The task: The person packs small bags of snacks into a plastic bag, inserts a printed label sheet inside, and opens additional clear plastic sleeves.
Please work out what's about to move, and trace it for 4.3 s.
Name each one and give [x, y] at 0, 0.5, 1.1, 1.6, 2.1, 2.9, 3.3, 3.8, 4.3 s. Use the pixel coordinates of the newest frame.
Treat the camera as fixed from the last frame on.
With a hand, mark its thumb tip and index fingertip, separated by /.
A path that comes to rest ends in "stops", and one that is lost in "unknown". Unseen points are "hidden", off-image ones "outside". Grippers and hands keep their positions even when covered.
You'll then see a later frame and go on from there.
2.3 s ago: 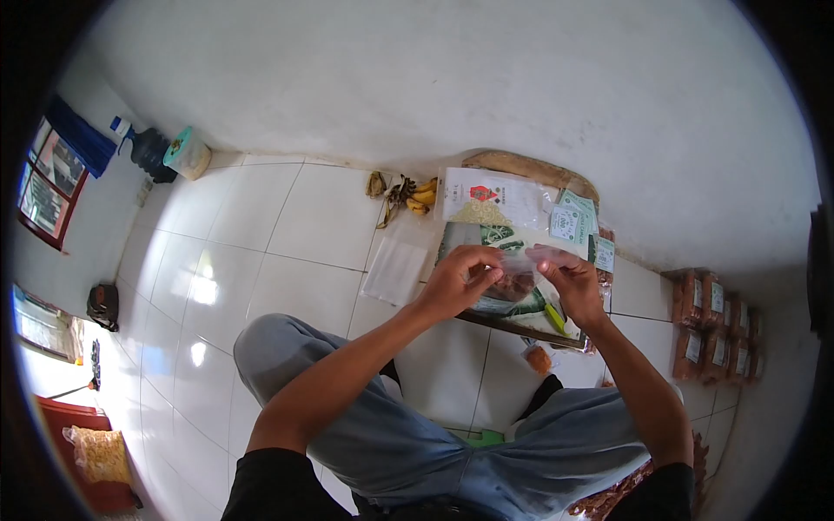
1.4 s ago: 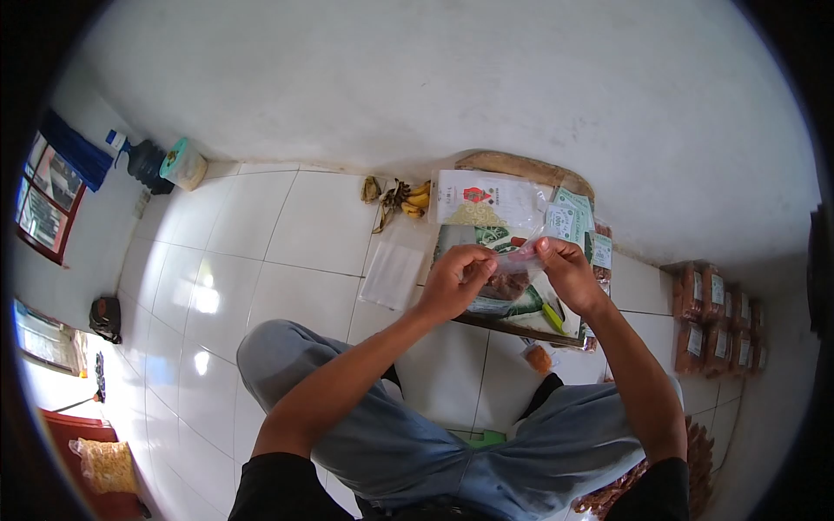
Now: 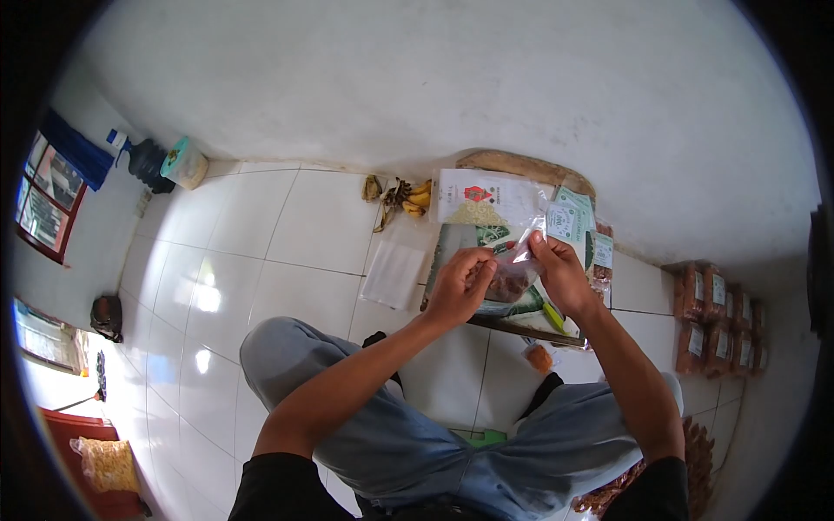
left hand: [491, 265]/[491, 260] [493, 266]/[492, 263] [496, 268]/[496, 263] [499, 273]/[500, 270] [491, 264]/[491, 256] [489, 267]/[491, 260] [485, 260]/[487, 252] [493, 251]/[490, 246] [494, 252]/[490, 233]
right hand: [533, 235]/[516, 251] [533, 233]/[518, 243] [519, 245]/[515, 255] [503, 258]/[503, 254] [513, 279]/[514, 256] [525, 261]/[519, 257] [527, 258]/[528, 246] [517, 263]/[521, 252] [517, 259]/[517, 253]

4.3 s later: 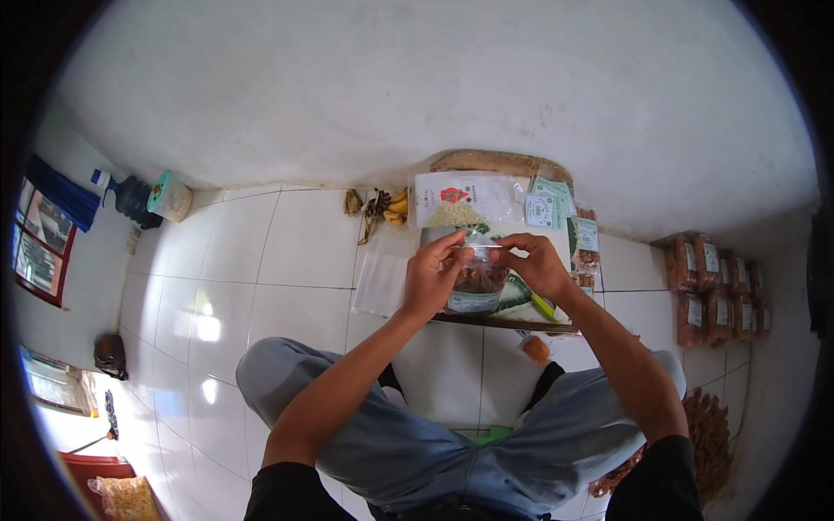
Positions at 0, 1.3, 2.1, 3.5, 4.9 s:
clear plastic bag of snack packets: [481, 270] [481, 271] [479, 250] [478, 253] [491, 273]
left hand: [469, 251]/[464, 233] [471, 275]/[467, 271] [467, 248]/[463, 246] [468, 247]/[465, 243] [485, 276]/[481, 274]
right hand: [493, 255]/[494, 249] [503, 271]/[503, 261] [501, 249]/[501, 240] [489, 246]/[487, 226] [502, 281]/[498, 267]

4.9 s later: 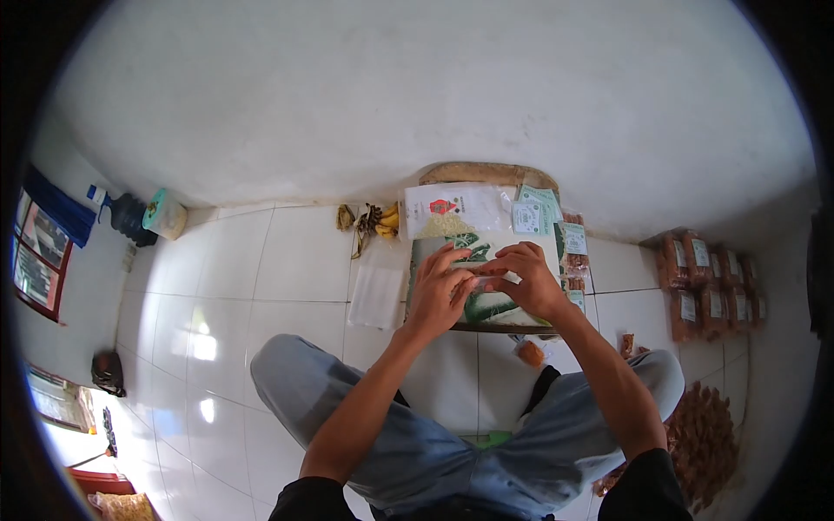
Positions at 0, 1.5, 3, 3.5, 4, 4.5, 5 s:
clear plastic bag of snack packets: [480, 277] [471, 278] [462, 286] [463, 282] stops
left hand: [474, 280]/[470, 279] [466, 294]/[466, 285] [464, 307]/[456, 300] [462, 300]/[455, 296] [460, 286]/[453, 283] stops
right hand: [490, 285]/[486, 271] [487, 289]/[485, 284] [496, 317]/[496, 302] [499, 305]/[500, 296] [495, 283]/[493, 282] [491, 294]/[491, 280] [497, 293]/[496, 285]

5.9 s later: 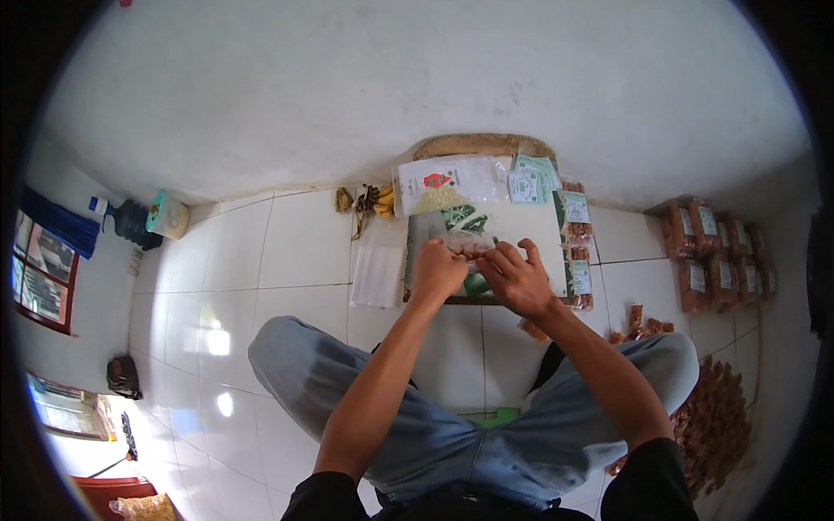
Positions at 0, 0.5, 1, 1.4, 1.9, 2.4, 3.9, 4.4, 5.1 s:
clear plastic bag of snack packets: [469, 246] [466, 251] [472, 258] [477, 263] [478, 265] [481, 265] [484, 266] [482, 265] [476, 271]
lime green stapler: hidden [538, 281] [538, 281] [538, 281] [531, 277] [536, 319] [500, 322] [531, 321] [519, 262]
left hand: [461, 255]/[454, 259] [453, 270]/[436, 263] [473, 297]/[477, 295] [478, 306]/[478, 302] [482, 310]/[482, 309] [486, 310]/[486, 307] [487, 312]/[488, 308] [484, 311]/[484, 309] [474, 315]/[458, 310]
right hand: [493, 274]/[484, 259] [492, 284]/[487, 271] [495, 303]/[494, 296] [505, 311]/[499, 304] [531, 289]/[532, 264] [541, 306]/[530, 308] [498, 310]/[492, 313] [533, 308]/[524, 311] [520, 268]/[527, 240]

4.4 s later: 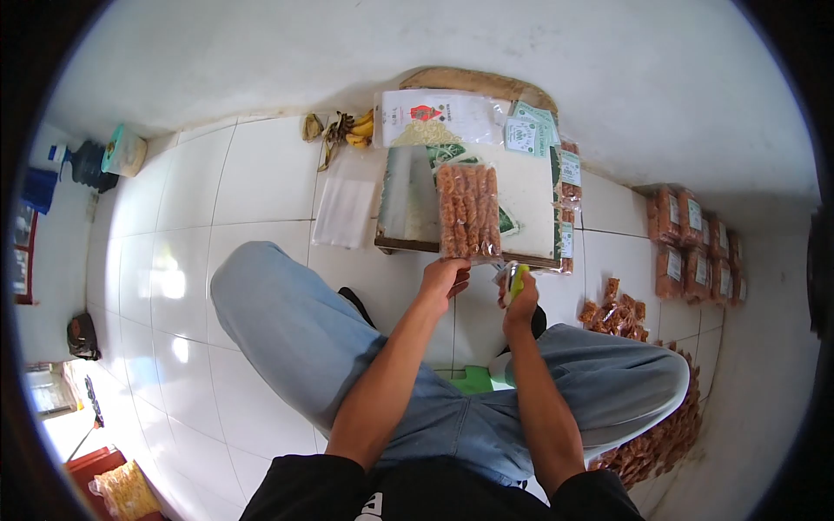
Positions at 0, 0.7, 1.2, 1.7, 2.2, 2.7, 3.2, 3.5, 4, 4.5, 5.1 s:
clear plastic bag of snack packets: [468, 212] [464, 218] [433, 236] [479, 230] [533, 252] [528, 242] [533, 243] [615, 220] [575, 242] stops
lime green stapler: [515, 280] [509, 214] [519, 215] stops
left hand: [465, 263]/[464, 261] [455, 267]/[435, 259] [403, 242]/[369, 223] [466, 152]/[447, 160] [507, 182]/[499, 189] [508, 178]/[504, 200] [506, 204]/[494, 209] [464, 171]/[452, 185] [461, 207]/[447, 205] [449, 219]/[435, 215] [458, 223]/[442, 217]
right hand: [519, 266]/[508, 268] [509, 221]/[521, 192] [458, 251]/[462, 219] [496, 254]/[497, 217] [547, 284]/[539, 245] [554, 255]/[538, 240] [556, 253]/[548, 229] [616, 243]/[614, 233] [578, 259]/[574, 257] [574, 257]/[582, 273] [577, 256]/[582, 255]

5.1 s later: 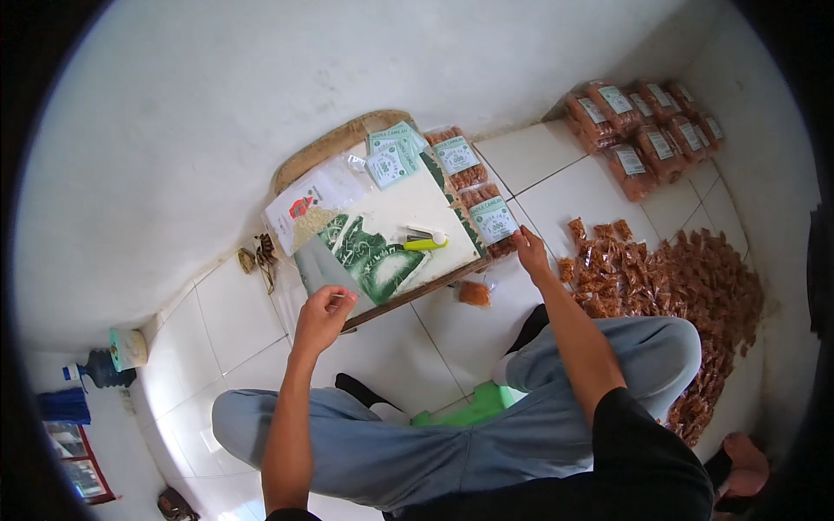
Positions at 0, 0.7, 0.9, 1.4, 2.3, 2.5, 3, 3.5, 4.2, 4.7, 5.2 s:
pack of clear plastic sleeves with red logo: [314, 203] [314, 203] [314, 203] [313, 203] [313, 214] [312, 213] [312, 213] [313, 215] [309, 219] stops
left hand: [354, 296]/[346, 294] [381, 325]/[364, 305] [415, 357]/[397, 337] [403, 379]/[386, 359] [357, 288]/[339, 270] [352, 275]/[328, 254] [345, 245]/[303, 224] [293, 229]/[281, 234] [318, 237]/[289, 218] unknown
right hand: [514, 231]/[523, 224] [520, 208]/[526, 210] [429, 182]/[433, 178] [349, 173]/[361, 166] [343, 197]/[361, 184] [348, 192]/[356, 187] [354, 186]/[354, 185] [350, 185]/[352, 187] [347, 196]/[346, 194] [334, 206]/[338, 210] [329, 202]/[340, 206]

